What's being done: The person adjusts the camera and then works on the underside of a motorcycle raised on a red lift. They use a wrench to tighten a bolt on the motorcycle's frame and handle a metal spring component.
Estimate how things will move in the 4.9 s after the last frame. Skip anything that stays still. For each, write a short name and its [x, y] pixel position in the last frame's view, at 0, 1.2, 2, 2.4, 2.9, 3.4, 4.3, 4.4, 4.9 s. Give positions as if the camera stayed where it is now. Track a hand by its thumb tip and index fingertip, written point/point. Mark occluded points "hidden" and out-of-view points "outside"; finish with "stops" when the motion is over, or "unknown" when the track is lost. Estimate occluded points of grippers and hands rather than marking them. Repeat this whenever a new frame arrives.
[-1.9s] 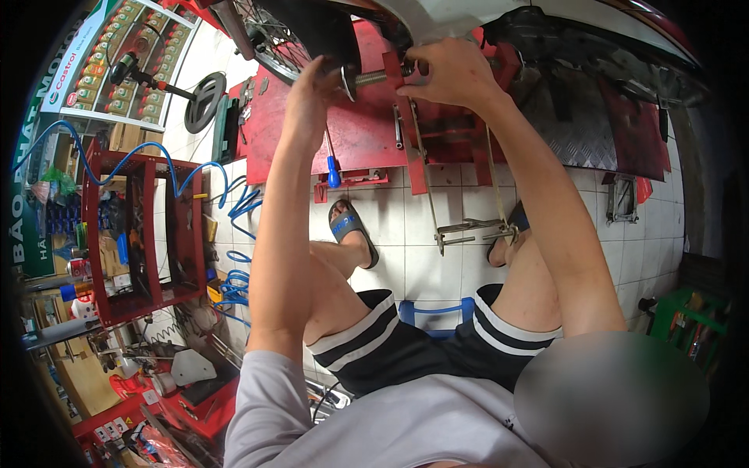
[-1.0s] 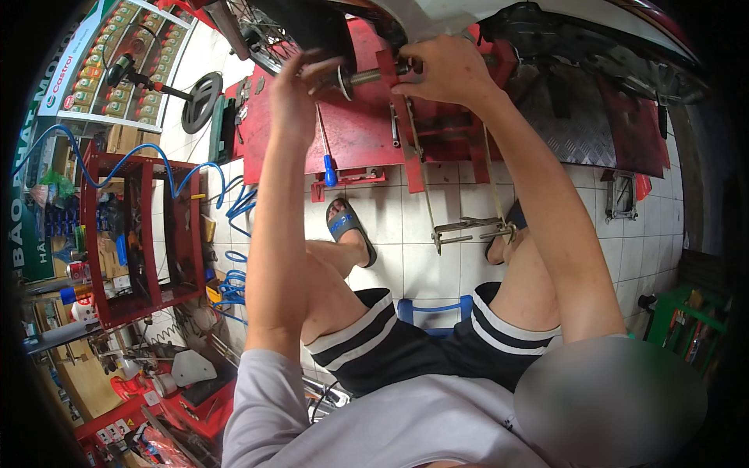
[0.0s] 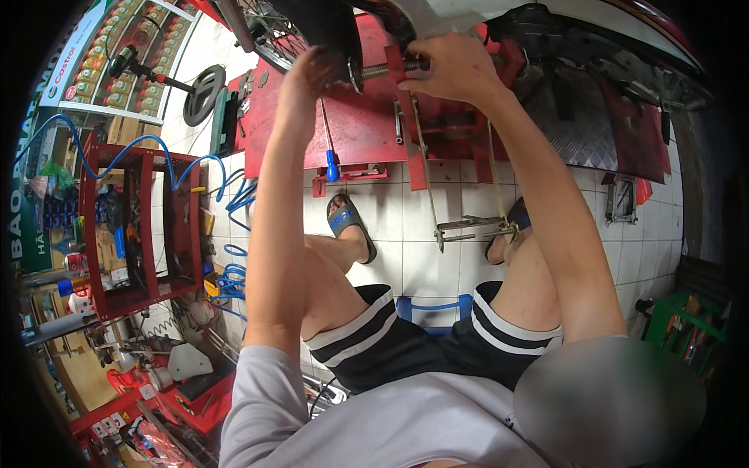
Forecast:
left hand: [303, 49]/[328, 45] [309, 50]/[336, 46] [309, 43]/[337, 44] [333, 43]/[360, 55] [332, 43]/[353, 42] [320, 36]/[350, 35] [322, 42]/[346, 40] [321, 45]/[344, 45] [328, 38]/[351, 33]
right hand: [409, 85]/[414, 54] [408, 83]/[413, 56] [414, 74]/[411, 54] [418, 68]/[409, 48] [422, 35]/[408, 26] [426, 22]/[412, 26] stops

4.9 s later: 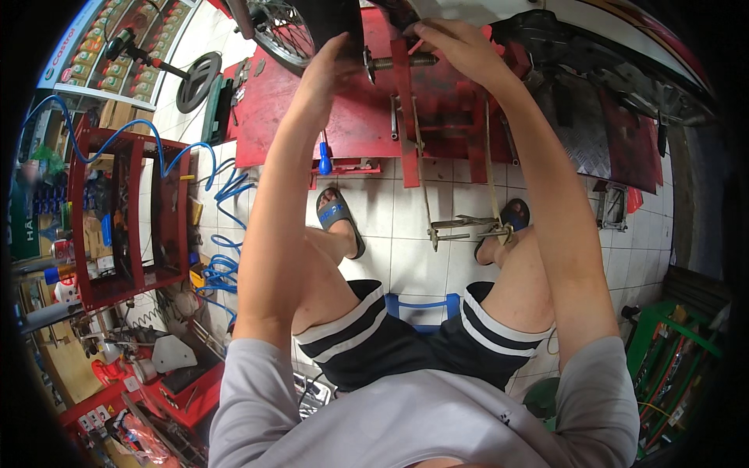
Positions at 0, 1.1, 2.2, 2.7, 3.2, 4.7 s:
threaded metal clamp screw with handwheel: [382, 63] [382, 65] [386, 63] [388, 62] [389, 62] [405, 62]
right hand: [427, 21]/[414, 27] [429, 19]/[414, 30] [433, 16]/[413, 26] [434, 17]/[414, 23] [431, 22]/[413, 27] [448, 11]/[438, 25]

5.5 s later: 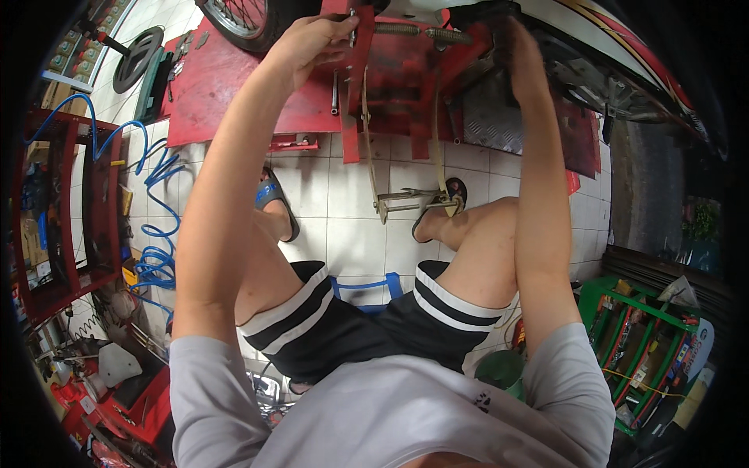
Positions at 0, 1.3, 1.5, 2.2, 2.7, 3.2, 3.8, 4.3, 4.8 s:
threaded metal clamp screw with handwheel: [379, 28] [374, 36] [373, 32] [371, 38] [364, 40] [370, 40] [361, 38] stops
left hand: [357, 20]/[349, 20] [342, 40]/[344, 19] [340, 41]/[343, 19] [333, 7]/[360, 20] [322, 10]/[342, 17] [334, 5]/[343, 3] [338, 7]/[345, 3] [338, 11]/[346, 6] [340, 13]/[352, 22]
right hand: [512, 25]/[493, 20] [479, 33]/[457, 22] [469, 30]/[447, 22] [474, 26]/[446, 20] [474, 23]/[443, 16] [478, 23]/[455, 20] unknown

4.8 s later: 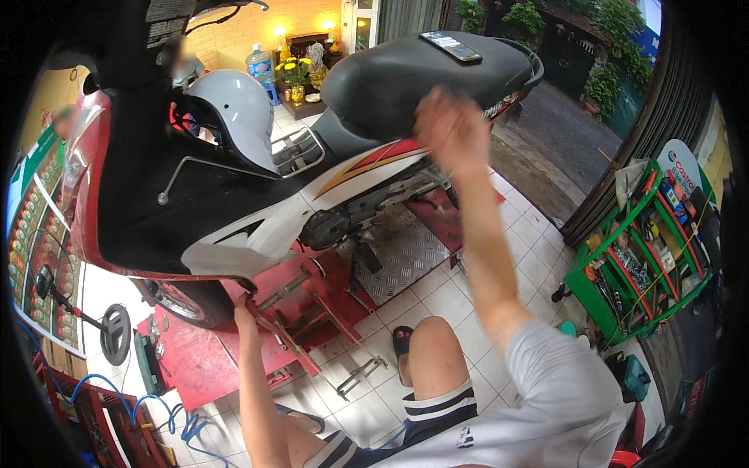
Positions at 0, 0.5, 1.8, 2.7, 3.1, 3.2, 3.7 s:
left hand: [243, 292]/[253, 291] [239, 298]/[253, 315] [250, 314]/[251, 310] [256, 328]/[248, 306] stops
right hand: [461, 98]/[438, 97] [343, 260]/[337, 268] [323, 267]/[317, 259] [318, 262]/[315, 268] stops

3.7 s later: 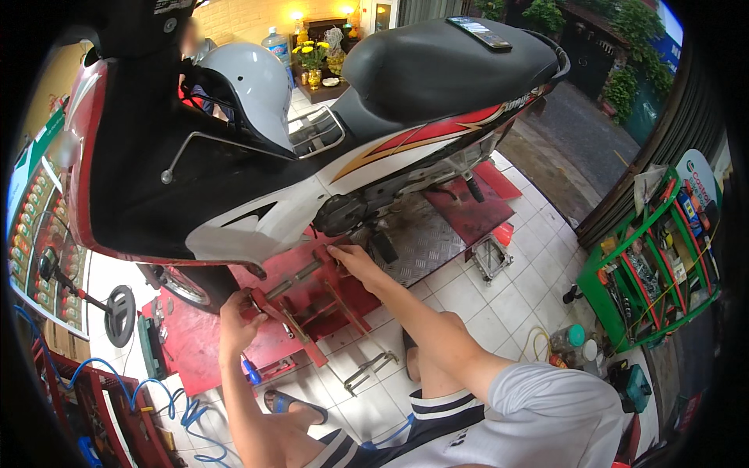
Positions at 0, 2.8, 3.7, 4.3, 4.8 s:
right hand: [329, 247]/[326, 257] outside [366, 269]/[353, 263] [340, 249]/[330, 234] [336, 249]/[328, 235]

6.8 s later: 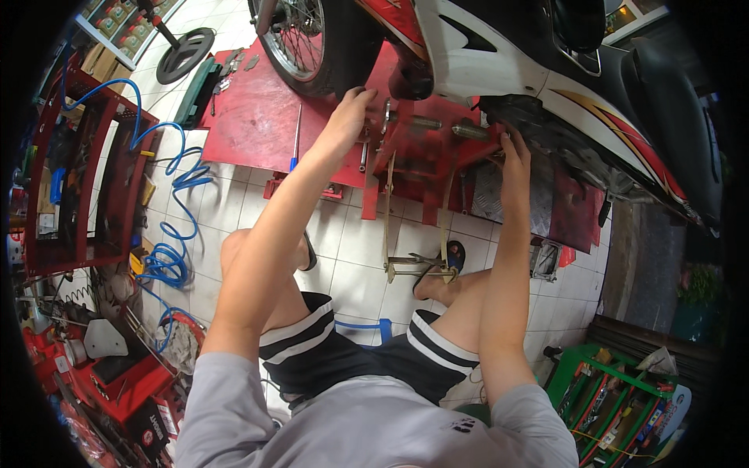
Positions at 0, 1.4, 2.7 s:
threaded metal clamp screw with handwheel: [410, 119] [394, 117] [385, 114]
left hand: [367, 83]/[372, 88] [350, 86]/[372, 112] [352, 83]/[361, 115]

